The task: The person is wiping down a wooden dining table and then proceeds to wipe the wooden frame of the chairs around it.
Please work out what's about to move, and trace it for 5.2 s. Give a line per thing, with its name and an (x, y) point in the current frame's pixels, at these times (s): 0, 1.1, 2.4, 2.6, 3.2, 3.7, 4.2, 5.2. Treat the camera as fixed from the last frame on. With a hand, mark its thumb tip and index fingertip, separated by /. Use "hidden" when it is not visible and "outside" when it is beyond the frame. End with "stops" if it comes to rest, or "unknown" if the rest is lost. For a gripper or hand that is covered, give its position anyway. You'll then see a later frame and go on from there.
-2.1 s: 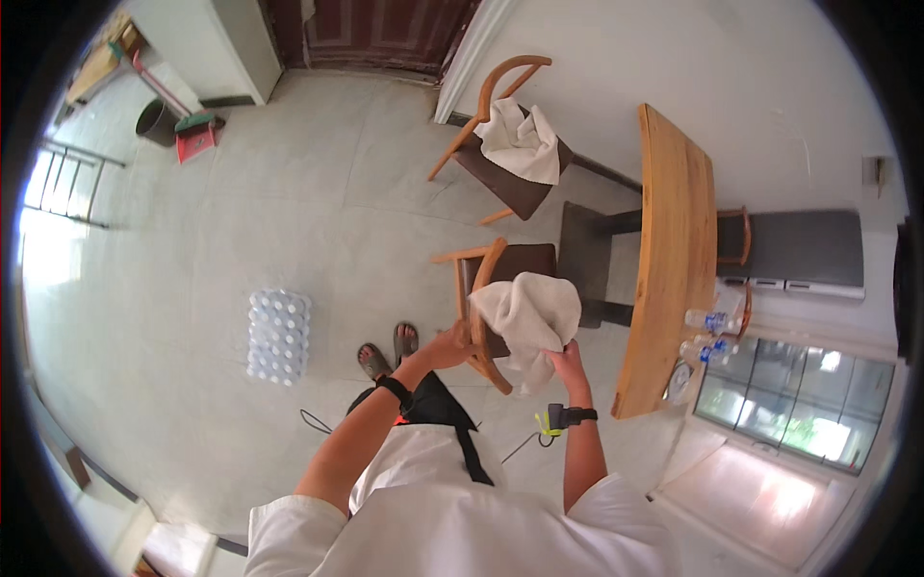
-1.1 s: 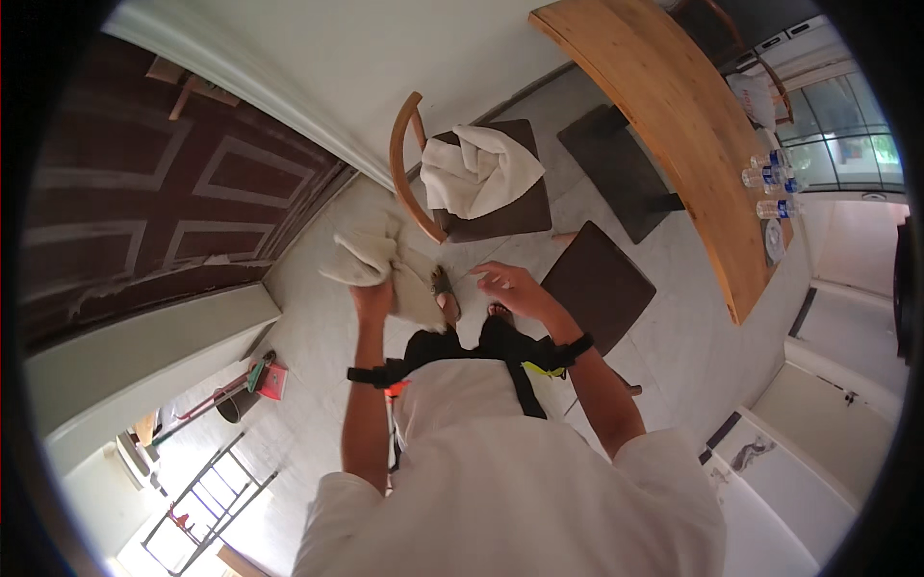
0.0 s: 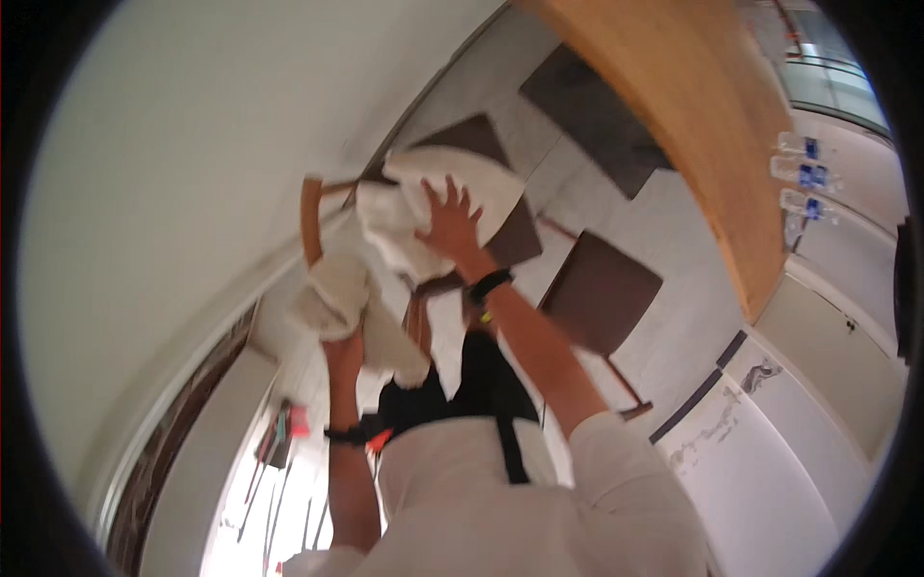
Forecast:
beige fluffy towel: (351, 306) (365, 311) (343, 360) (337, 315) (340, 308) (341, 295) (332, 294) (329, 302)
off-white cloth: (437, 206) (481, 212) (438, 265) (406, 199) (444, 259) (468, 194) (453, 268) (473, 146)
left hand: (361, 311)/(339, 291) (381, 318)/(343, 310) (334, 360)/(340, 351) (349, 313)/(331, 311) (358, 312)/(344, 302) (355, 296)/(336, 284) (334, 288)/(305, 284) (332, 300)/(307, 300)
right hand: (416, 237)/(429, 182) (525, 234)/(518, 202) (433, 267)/(413, 255) (399, 199)/(383, 177) (445, 285)/(429, 281) (470, 210)/(478, 186) (469, 276)/(464, 260) (499, 163)/(501, 130)

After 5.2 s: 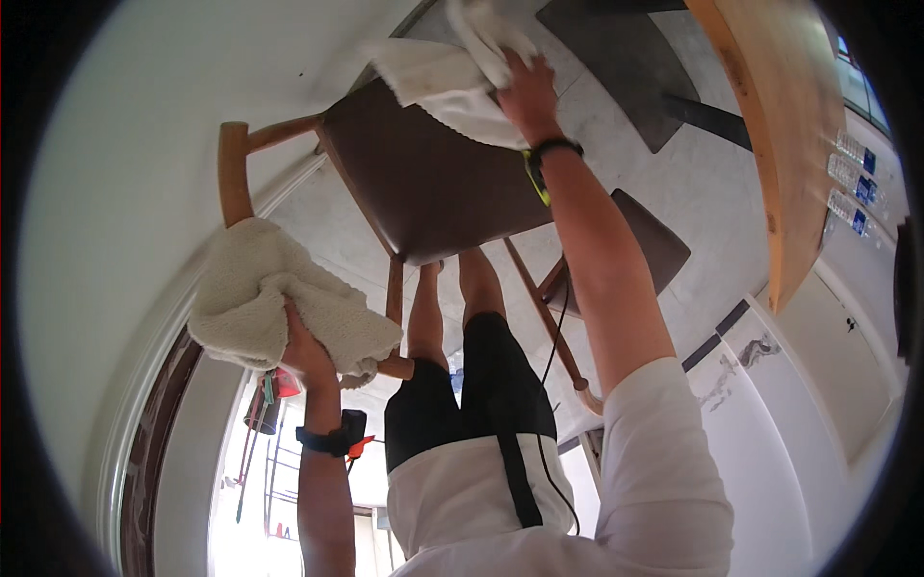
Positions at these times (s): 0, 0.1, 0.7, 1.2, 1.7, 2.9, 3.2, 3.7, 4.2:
beige fluffy towel: (282, 300) (279, 307) (275, 311) (281, 336) (314, 321) (276, 245) (300, 205) (302, 183) (302, 217)
off-white cloth: (462, 79) (475, 128) (410, 112) (378, 108) (268, 180) (361, 346) (390, 344) (345, 326) (374, 335)
left hand: (284, 300)/(257, 300) (284, 308)/(254, 308) (283, 319)/(269, 306) (268, 313)/(248, 289) (324, 321)/(321, 301) (298, 268)/(297, 253) (284, 192)/(236, 163) (291, 178)/(259, 150) (295, 243)/(275, 211)
right hand: (497, 100)/(500, 60) (505, 171)/(502, 131) (440, 119)/(426, 85) (420, 124)/(423, 88) (260, 226)/(266, 171) (368, 352)/(365, 305) (400, 355)/(394, 316) (355, 339)/(358, 296) (373, 344)/(366, 313)

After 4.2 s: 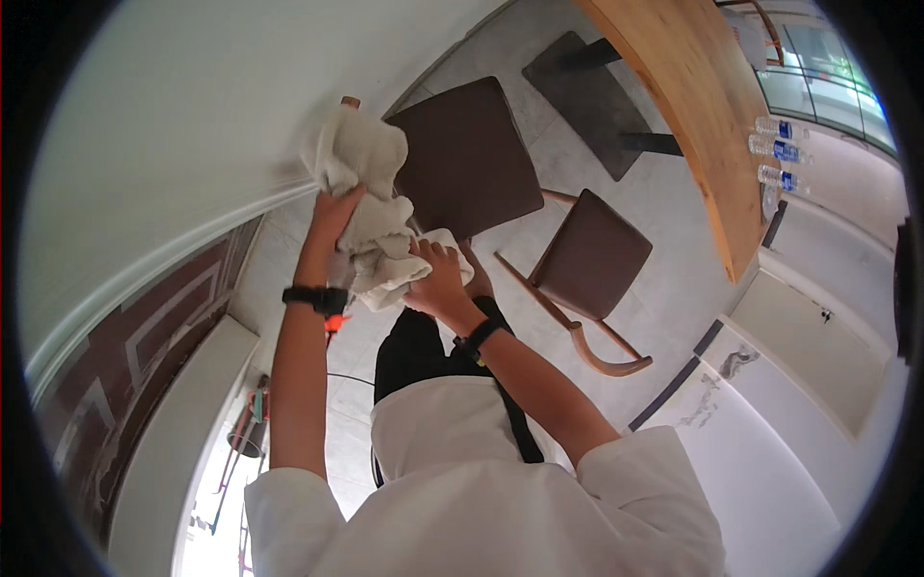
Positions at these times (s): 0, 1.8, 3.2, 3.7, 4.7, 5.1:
beige fluffy towel: (361, 173) (371, 171) (346, 180) stops
off-white cloth: (404, 268) (498, 217) (484, 88) (415, 127) (420, 190) (514, 131)
left hand: (356, 186)/(335, 171) (358, 176)/(323, 151) (351, 193)/(317, 168) stops
right hand: (401, 280)/(402, 246) (479, 239)/(486, 226) (486, 97)/(486, 74) (400, 125)/(402, 106) (418, 197)/(401, 186) (514, 136)/(523, 128)

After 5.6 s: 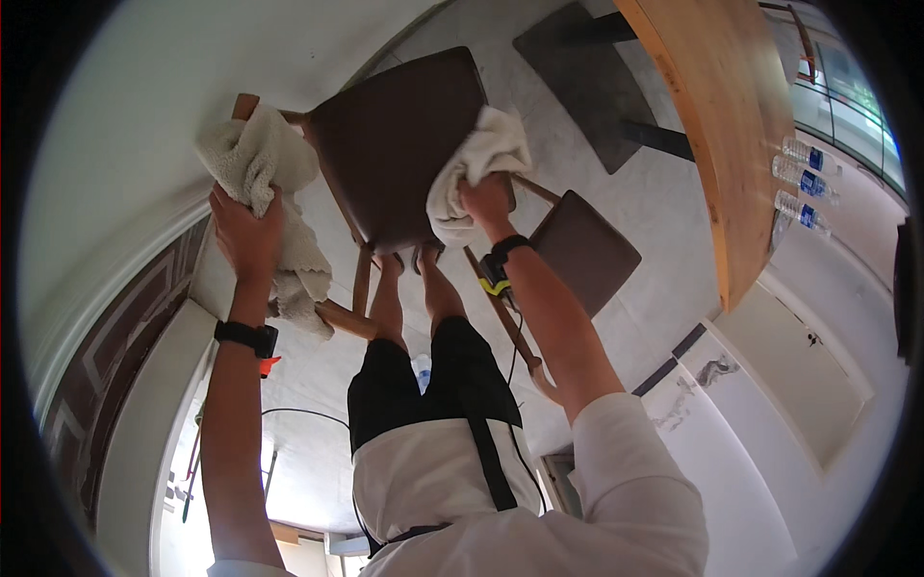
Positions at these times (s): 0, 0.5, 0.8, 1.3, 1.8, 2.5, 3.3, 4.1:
beige fluffy towel: (271, 185) (264, 190) (259, 187) (270, 192) (302, 207) (597, 435) (652, 403) (729, 293)
off-white cloth: (478, 170) (353, 218) (342, 205) (377, 171) (417, 200) stops
left hand: (271, 184)/(228, 174) (267, 189)/(225, 180) (268, 191)/(227, 178) (281, 178)/(245, 153) (286, 223)/(259, 197) (593, 453)/(598, 432) (644, 417)/(649, 400) (717, 319)/(730, 297)
right hand: (462, 177)/(494, 160) (352, 224)/(339, 196) (366, 211)/(354, 188) (413, 235)/(437, 195) (515, 391)/(536, 375) (572, 448)/(581, 432) (637, 411)/(647, 397) (722, 315)/(731, 300)

